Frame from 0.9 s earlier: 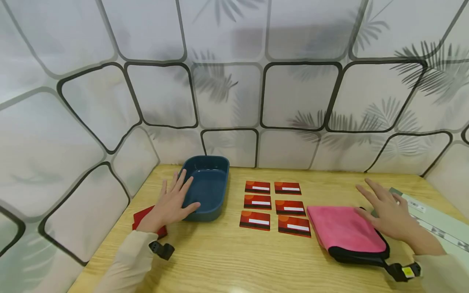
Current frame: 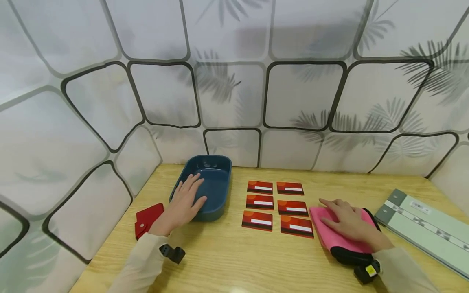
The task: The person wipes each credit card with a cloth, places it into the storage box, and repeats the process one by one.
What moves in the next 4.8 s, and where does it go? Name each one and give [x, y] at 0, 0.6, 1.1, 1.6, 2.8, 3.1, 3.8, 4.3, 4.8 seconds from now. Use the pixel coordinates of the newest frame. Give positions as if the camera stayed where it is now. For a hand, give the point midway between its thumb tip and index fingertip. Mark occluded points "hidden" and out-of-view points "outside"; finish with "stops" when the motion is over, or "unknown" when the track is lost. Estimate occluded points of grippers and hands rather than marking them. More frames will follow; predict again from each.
pink cloth with black edge: [343, 234] [345, 234] [349, 238] [350, 242] [353, 236] [352, 236] [347, 237] stops
left hand: [206, 188] [224, 185] [247, 182] [264, 184] [255, 184] stops
right hand: [319, 210] [328, 217] [330, 215] [335, 215] [343, 212] [342, 212] [336, 211] [335, 211] unknown

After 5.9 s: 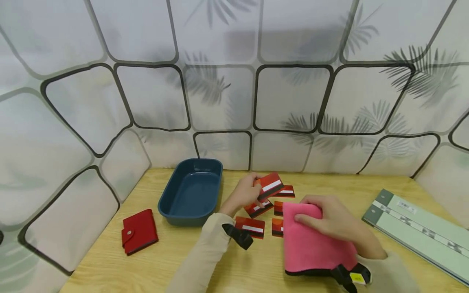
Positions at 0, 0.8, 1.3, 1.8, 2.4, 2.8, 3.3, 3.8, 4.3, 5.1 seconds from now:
pink cloth with black edge: [317, 240] [292, 230] [291, 228] [298, 226] [319, 216] [328, 209] [326, 213] [316, 228] [300, 230] [294, 221]
red credit card: [268, 186] hidden hidden [263, 202] [272, 196] [275, 208] [274, 193] [265, 189] [272, 189] [265, 194]
left hand: [262, 181] [269, 193] [269, 198] [270, 196] [264, 191] [266, 196] [259, 192] [254, 184] [263, 196] [269, 197]
right hand: [295, 217] [273, 208] [273, 204] [283, 201] [301, 189] [312, 182] [310, 188] [295, 203] [280, 206] [278, 200]

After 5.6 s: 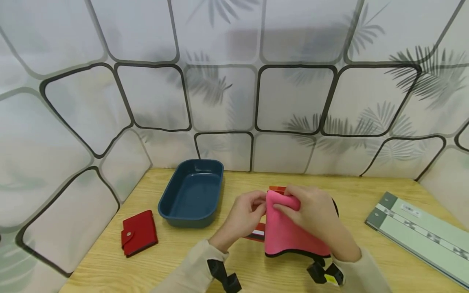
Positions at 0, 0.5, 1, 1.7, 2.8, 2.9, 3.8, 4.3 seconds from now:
pink cloth with black edge: [296, 225] [304, 225] [324, 220] [330, 215] [309, 221] [308, 222] [319, 216] [322, 216]
red credit card: [269, 197] [271, 198] [278, 196] [262, 186] [206, 181] stops
left hand: [272, 202] [268, 204] [263, 200] [244, 187] [195, 178] [194, 179] [210, 165] [238, 176]
right hand: [280, 205] [288, 205] [309, 198] [318, 188] [296, 199] [295, 197] [308, 191] [311, 191]

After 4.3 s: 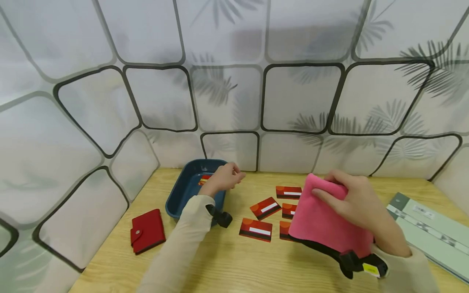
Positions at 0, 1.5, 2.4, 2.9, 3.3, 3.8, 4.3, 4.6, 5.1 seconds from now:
pink cloth with black edge: [328, 216] [332, 215] [328, 214] [321, 222] [315, 222] [314, 227] [321, 226] [329, 224] [339, 219]
red credit card: [289, 192] [290, 193] [295, 170] [311, 178] [301, 189] [300, 196] [294, 204] [295, 205] [294, 200]
left hand: [243, 175] [281, 195] [283, 169] [290, 175] [292, 192] [284, 202] [279, 202] [275, 199] [268, 190]
right hand: [317, 191] [324, 188] [319, 188] [306, 199] [301, 202] [297, 204] [306, 202] [314, 195] [329, 190]

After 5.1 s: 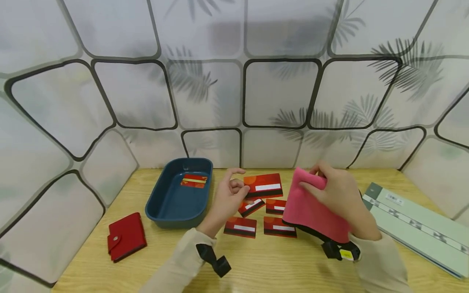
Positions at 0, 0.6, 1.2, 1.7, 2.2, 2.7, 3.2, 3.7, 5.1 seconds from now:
pink cloth with black edge: [315, 208] [312, 213] [291, 224] [289, 224] [289, 223] [290, 221] [293, 222] [305, 216] [305, 212]
red credit card: [263, 186] [263, 179] [263, 188] [270, 188] [268, 189] [268, 188] [260, 197] [264, 195] [189, 184]
left hand: [249, 182] [252, 181] [252, 188] [264, 193] [265, 194] [261, 197] [259, 196] [254, 195] [176, 180]
right hand: [306, 180] [299, 188] [277, 201] [272, 201] [270, 202] [276, 199] [280, 196] [292, 189] [295, 185]

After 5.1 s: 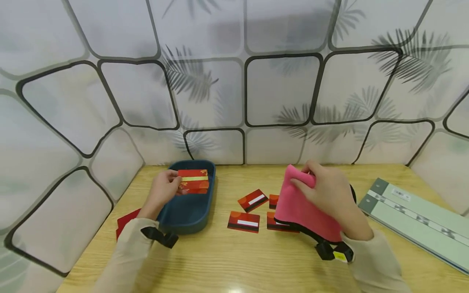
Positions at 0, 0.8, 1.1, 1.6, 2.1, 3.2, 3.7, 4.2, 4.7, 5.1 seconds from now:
pink cloth with black edge: [308, 206] [302, 208] [301, 210] [305, 207] [315, 207] [310, 206] [310, 206] [305, 211] [292, 218] [293, 217]
red credit card: [253, 200] [253, 200] [253, 200] [253, 200] [253, 200] [254, 197] [256, 186] [271, 182] [274, 183] hidden
left hand: [181, 177] [181, 182] [179, 180] [209, 175] [240, 185] [246, 201] [249, 186] [261, 182] [269, 185] [270, 186]
right hand: [298, 179] [291, 184] [291, 184] [296, 181] [305, 180] [300, 182] [300, 183] [291, 187] [275, 195] [277, 192]

